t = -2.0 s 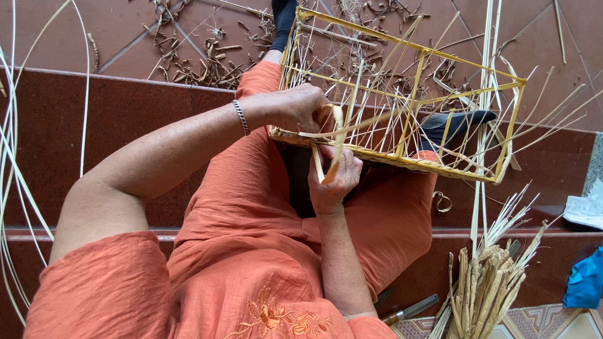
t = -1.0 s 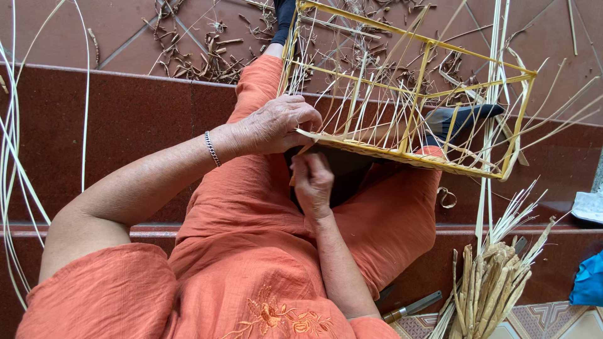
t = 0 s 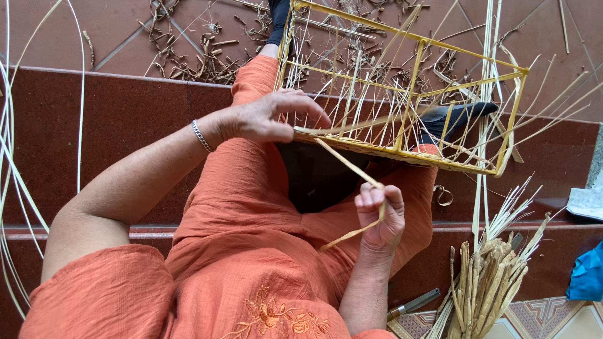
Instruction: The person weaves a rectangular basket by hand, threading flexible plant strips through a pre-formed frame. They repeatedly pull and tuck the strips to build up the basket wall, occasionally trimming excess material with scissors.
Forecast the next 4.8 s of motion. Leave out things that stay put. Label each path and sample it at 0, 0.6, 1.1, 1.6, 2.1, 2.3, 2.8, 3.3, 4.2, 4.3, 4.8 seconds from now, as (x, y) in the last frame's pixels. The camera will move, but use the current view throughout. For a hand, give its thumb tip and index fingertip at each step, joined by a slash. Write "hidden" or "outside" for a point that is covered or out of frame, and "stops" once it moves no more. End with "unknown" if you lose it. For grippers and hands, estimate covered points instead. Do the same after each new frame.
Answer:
flat tan plant strip: (377, 186) (346, 202) (317, 150) (325, 147) (322, 142) (333, 146) (315, 157) (316, 148) (365, 187) (381, 185) (359, 191)
left hand: (292, 135)/(330, 122) (326, 132)/(339, 91) (323, 115)/(332, 111) (321, 131)/(321, 120) (319, 126)/(329, 124) (316, 138)/(318, 125) (320, 132)/(327, 125) (299, 132)/(331, 121) (305, 128)/(324, 126) (307, 122)/(317, 127) (326, 133)/(332, 95)
right hand: (387, 200)/(390, 188) (358, 192)/(348, 213) (365, 151)/(349, 149) (317, 154)/(322, 143) (318, 152)/(326, 142) (316, 142)/(325, 143) (316, 178)/(318, 178) (304, 163)/(315, 151) (374, 187)/(368, 179) (388, 194)/(389, 178) (371, 186)/(359, 192)

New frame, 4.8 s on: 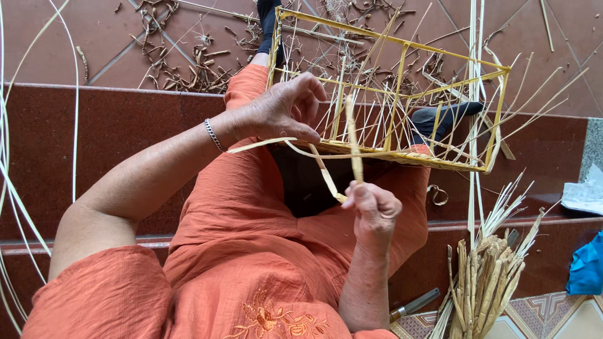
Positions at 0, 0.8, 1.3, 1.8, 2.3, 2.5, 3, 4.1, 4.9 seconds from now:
flat tan plant strip: (352, 193) (329, 131) (345, 122) (355, 127) (324, 145) (316, 161) (318, 167) (319, 168) (370, 196)
left hand: (317, 137)/(322, 100) (314, 136)/(321, 128) (316, 140)/(322, 133) (317, 141)/(321, 138) (313, 140)/(316, 138) (307, 143)/(320, 139) (313, 152)/(317, 142) (316, 131)/(315, 131) (322, 147)/(319, 124)
right hand: (364, 188)/(352, 195) (321, 164)/(322, 151) (323, 163)/(321, 150) (318, 158)/(325, 149) (318, 173)/(323, 177) (317, 182)/(320, 182) (318, 175)/(324, 175) (320, 165)/(322, 170) (388, 196)/(369, 202)

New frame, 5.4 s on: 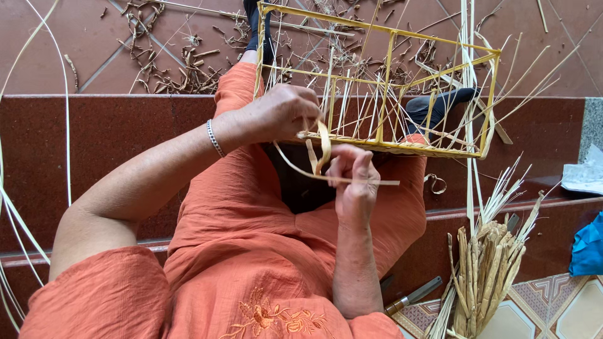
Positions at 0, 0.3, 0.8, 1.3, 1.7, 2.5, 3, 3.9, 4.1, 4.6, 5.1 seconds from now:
flat tan plant strip: (324, 153) (329, 112) (339, 109) (328, 112) (307, 155) (320, 162) (373, 176) (324, 162) (321, 109) (317, 103) (322, 103)
left hand: (319, 124)/(316, 123) (316, 118)/(311, 113) (310, 133)/(311, 125) (311, 128)/(314, 125) (306, 130)/(315, 131) (307, 146)/(305, 136) (302, 136)/(310, 133) (320, 130)/(322, 126) (316, 106)/(308, 104) (317, 126)/(316, 119) (323, 132)/(326, 125)
right hand: (359, 156)/(337, 160) (317, 156)/(320, 148) (319, 154)/(316, 143) (313, 146)/(317, 140) (304, 178)/(307, 178) (316, 159)/(318, 164) (382, 184)/(380, 169) (339, 149)/(327, 165) (345, 148)/(337, 147) (322, 156)/(325, 143) (324, 155)/(325, 143)

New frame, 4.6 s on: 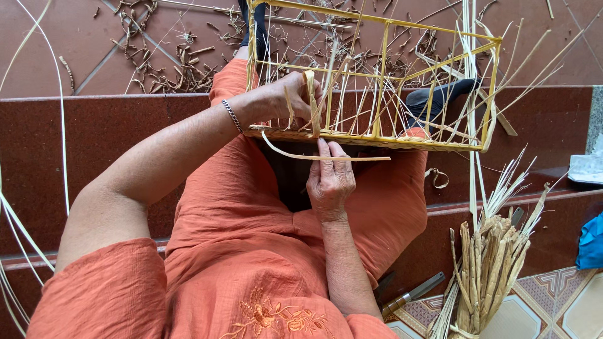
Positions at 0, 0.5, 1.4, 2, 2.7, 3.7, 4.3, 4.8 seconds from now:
flat tan plant strip: (313, 99) (318, 98) (313, 128) (338, 164) (323, 154) (308, 178) stops
left hand: (314, 122)/(313, 115) (320, 128)/(323, 121) (319, 113)/(322, 119) (317, 133)/(318, 133) (319, 120)/(315, 123) (244, 121)/(243, 84) (245, 129)/(237, 117) (275, 169)/(276, 158)
right hand: (319, 153)/(322, 139) (322, 151)/(322, 139) (325, 161)/(327, 162) (344, 174)/(352, 172) (320, 147)/(327, 155) (398, 167)/(414, 162) (444, 128)/(471, 122) (353, 152)/(355, 145)

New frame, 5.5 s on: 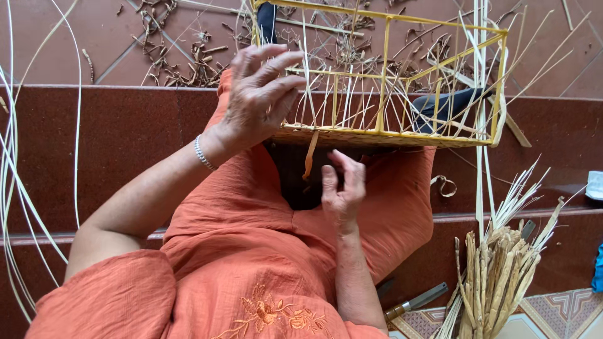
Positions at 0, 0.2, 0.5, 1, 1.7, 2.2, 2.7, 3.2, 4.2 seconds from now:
flat tan plant strip: (310, 156) (312, 162) (336, 210) (330, 156) (330, 133) (332, 133) (336, 136) (336, 131) (343, 123)
left hand: (300, 91)/(305, 82) (284, 95)/(291, 89) (241, 48)/(249, 39) (320, 95)/(319, 82) (328, 127)/(330, 119) (325, 132)/(317, 123) (329, 123)/(336, 122) (323, 112)/(332, 103) (318, 133)/(318, 125)
right hand: (325, 165)/(337, 152) (309, 175)/(318, 165) (333, 199)/(335, 184) (341, 161)/(335, 180) (324, 156)/(329, 143) (328, 155)/(331, 141) (326, 159)/(328, 139) (312, 152)/(321, 141) (328, 156)/(327, 141)

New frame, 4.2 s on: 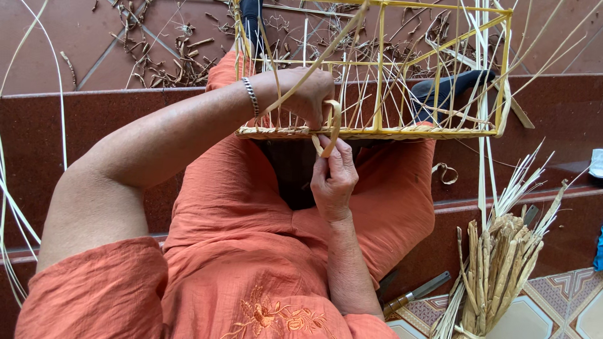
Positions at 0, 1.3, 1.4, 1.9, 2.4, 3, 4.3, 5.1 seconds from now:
flat tan plant strip: (335, 127) (313, 151) (310, 152) (316, 166) (329, 176) (320, 193) (314, 186) (280, 171)
left hand: (313, 127)/(312, 119) (299, 144)/(317, 123) (298, 146)/(320, 122) (312, 139)/(316, 129) (312, 132)/(311, 127) (309, 194)/(315, 189) (314, 185)/(316, 185) (271, 161)/(270, 163)
right hand: (324, 152)/(322, 136) (306, 164)/(311, 164) (301, 167)/(306, 166) (319, 158)/(318, 153) (328, 164)/(327, 166) (324, 196)/(326, 188) (323, 184)/(321, 184) (370, 164)/(371, 164)

